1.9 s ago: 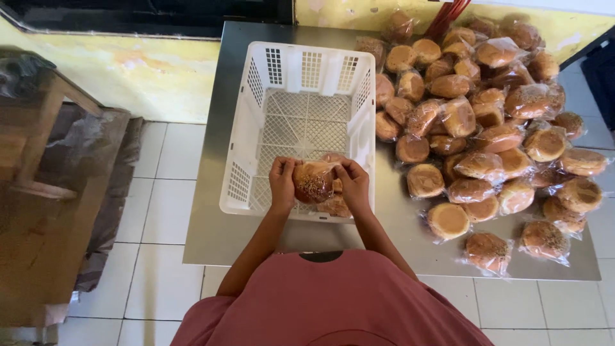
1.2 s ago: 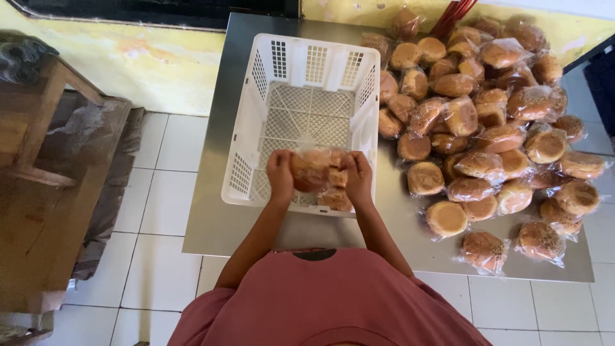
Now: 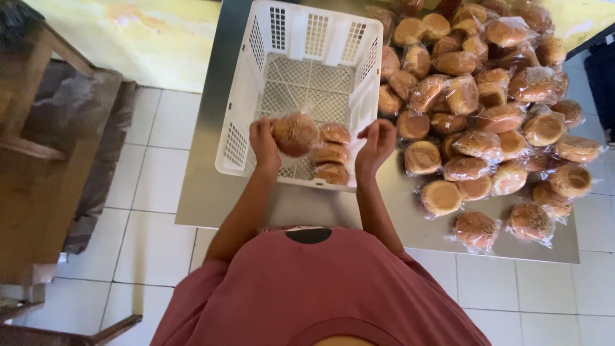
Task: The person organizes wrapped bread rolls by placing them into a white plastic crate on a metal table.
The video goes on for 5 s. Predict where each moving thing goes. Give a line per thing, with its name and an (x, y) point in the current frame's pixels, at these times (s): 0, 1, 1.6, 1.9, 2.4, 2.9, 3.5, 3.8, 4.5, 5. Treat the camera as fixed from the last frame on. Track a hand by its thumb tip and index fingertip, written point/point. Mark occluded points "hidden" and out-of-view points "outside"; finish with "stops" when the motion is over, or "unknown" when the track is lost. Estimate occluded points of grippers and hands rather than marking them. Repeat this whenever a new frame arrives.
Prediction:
wrapped sesame bread roll: (295, 135) (327, 106) (333, 111) (336, 120) stops
wrapped sesame bread roll: (426, 94) (426, 94) (426, 94) (430, 91) (436, 90) (333, 71) (303, 88) (313, 103) (296, 82) (299, 80)
left hand: (263, 118)/(267, 120) (316, 102)/(315, 106) (321, 116)/(312, 118) (318, 105)/(307, 104) (341, 126)/(340, 130) (311, 63)/(319, 59) (283, 65)/(298, 66) (295, 75)/(312, 78) (260, 69)/(271, 58) (265, 67)/(274, 60)
right hand: (371, 124)/(372, 123) (330, 115)/(330, 95) (329, 121)/(331, 108) (407, 74)/(408, 72) (437, 86)/(440, 83) (367, 75)/(362, 80) (332, 94)/(336, 92) (343, 85)/(336, 86) (330, 91)/(327, 93) (331, 92)/(331, 108)

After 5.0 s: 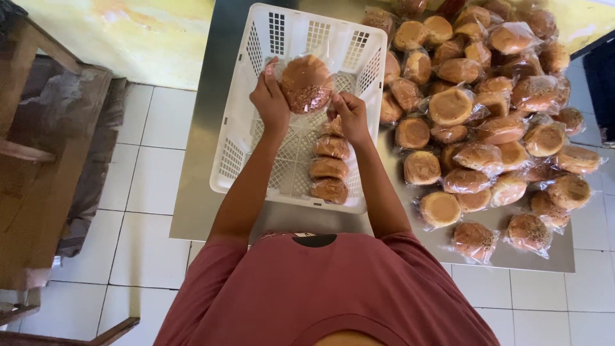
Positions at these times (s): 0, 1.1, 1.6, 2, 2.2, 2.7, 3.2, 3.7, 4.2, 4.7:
wrapped sesame bread roll: (307, 85) (308, 89) (331, 86) (371, 74) (363, 74) (348, 96) (340, 97) (338, 104) (342, 105) (347, 110)
left hand: (270, 69)/(278, 61) (272, 71)/(283, 90) (289, 72)/(310, 85) (331, 115)/(325, 111) (332, 129)/(325, 125) (332, 114)/(326, 95) (337, 119)/(330, 93) (332, 123)/(332, 106) (333, 129)/(327, 123) (333, 128)/(324, 114)
right hand: (337, 94)/(336, 110) (310, 127)/(326, 79) (328, 103)/(343, 74) (360, 86)/(386, 68) (364, 82)/(381, 59) (338, 106)/(354, 91) (343, 97)/(342, 91) (337, 105)/(345, 98) (342, 99)/(347, 92) (353, 87)/(357, 91)

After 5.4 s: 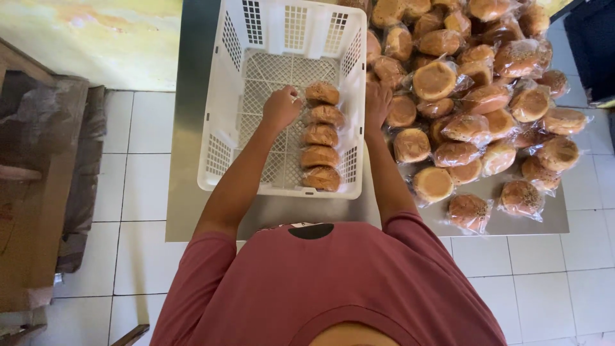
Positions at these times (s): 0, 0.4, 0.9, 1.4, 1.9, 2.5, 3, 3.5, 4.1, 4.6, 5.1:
wrapped seed-topped bread roll: (375, 86) (379, 80) (365, 60) (285, 75) (280, 74) (276, 88) (296, 100) (297, 97) (321, 68) (328, 63) (300, 105)
left hand: (300, 100)/(294, 93) (303, 102)/(296, 98) (311, 86)/(306, 80) (250, 73)/(261, 68) (243, 75)/(255, 69) (239, 62)/(258, 64) (268, 68)/(286, 71) (265, 65)/(285, 64) (287, 77)/(295, 80) (285, 73)/(293, 74) (269, 73)/(278, 79)
right hand: (363, 91)/(372, 82) (367, 89)/(381, 80) (393, 58)/(390, 50) (325, 71)/(317, 80) (315, 81)/(312, 84) (324, 78)/(320, 86) (333, 74)/(333, 88) (326, 82)/(322, 91) (356, 69)/(346, 81) (365, 68)/(356, 74) (333, 79)/(324, 78)

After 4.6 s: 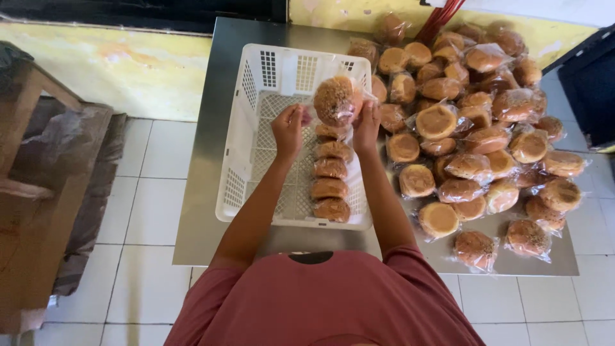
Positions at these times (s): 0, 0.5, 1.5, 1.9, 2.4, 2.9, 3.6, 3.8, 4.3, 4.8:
wrapped seed-topped bread roll: (338, 100) (312, 136) (312, 139) (309, 132) (323, 132) (340, 118) (324, 113) (317, 113) (318, 107) (319, 107)
left hand: (299, 107)/(306, 109) (285, 107)/(293, 113) (280, 109)/(283, 115) (274, 108)/(279, 115) (288, 114)/(292, 121) (300, 107)/(304, 114) (295, 111)/(303, 104) (290, 111)/(299, 112) (279, 107)/(306, 115) (307, 123)/(306, 124)
right hand: (370, 106)/(363, 111) (341, 114)/(333, 114) (336, 115)/(335, 129) (328, 118)/(321, 108) (339, 114)/(339, 104) (354, 100)/(339, 100) (345, 128)/(353, 85) (330, 146)/(337, 92) (321, 120)/(325, 92) (325, 115)/(322, 95)

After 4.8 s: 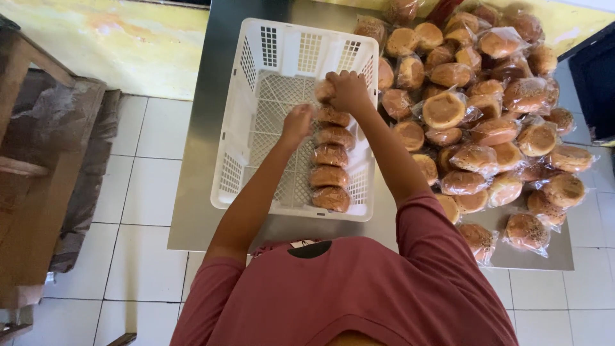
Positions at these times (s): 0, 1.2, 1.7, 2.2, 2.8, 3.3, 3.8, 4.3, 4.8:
wrapped seed-topped bread roll: (327, 91) (339, 96) stops
wrapped sesame bread roll: (444, 111) (454, 108) (444, 96) (336, 97) (320, 110) (301, 95) (280, 87) (300, 98) (297, 100)
left hand: (313, 107)/(311, 107) (326, 119)/(318, 108) (325, 115)/(319, 105) (302, 86)/(312, 77) (290, 82)/(304, 89) (259, 79)/(274, 78) (238, 91)/(255, 87) (255, 82)/(274, 83) (253, 89)/(270, 88)
right hand: (332, 99)/(330, 77) (406, 112)/(436, 92) (444, 95)/(463, 96) (355, 85)/(348, 73) (344, 85)/(334, 85) (335, 96)/(333, 101) (341, 93)/(339, 99) (329, 99)/(324, 107) (328, 103)/(327, 106)

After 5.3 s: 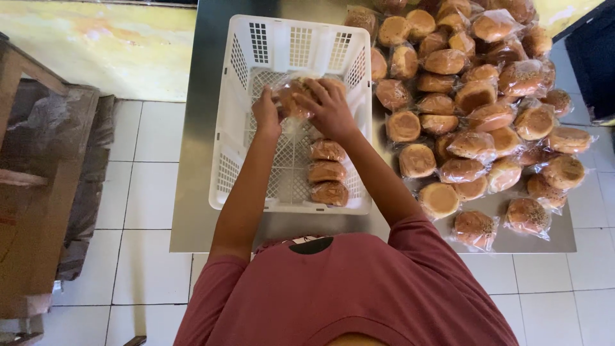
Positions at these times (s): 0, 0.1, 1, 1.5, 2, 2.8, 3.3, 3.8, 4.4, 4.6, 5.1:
wrapped sesame bread roll: (297, 97) (301, 92) (331, 50) (328, 59) (330, 65) (337, 73) stops
left hand: (265, 84)/(277, 92) (264, 81)/(281, 93) (333, 150)/(328, 121) (330, 150)/(327, 121) (333, 158)/(329, 124) (337, 160)/(337, 141) (330, 162)/(314, 150) (321, 167)/(309, 156) (324, 174)/(315, 164) (317, 169)/(311, 157) (312, 161)/(319, 148)
right hand: (307, 115)/(294, 95) (314, 112)/(305, 84) (328, 64)/(333, 44) (327, 78)/(329, 58) (324, 71)/(334, 64) (333, 120)/(330, 83) (333, 153)/(331, 105) (332, 172)/(327, 122) (328, 186)/(325, 138) (323, 159)/(329, 117) (324, 130)/(325, 116)

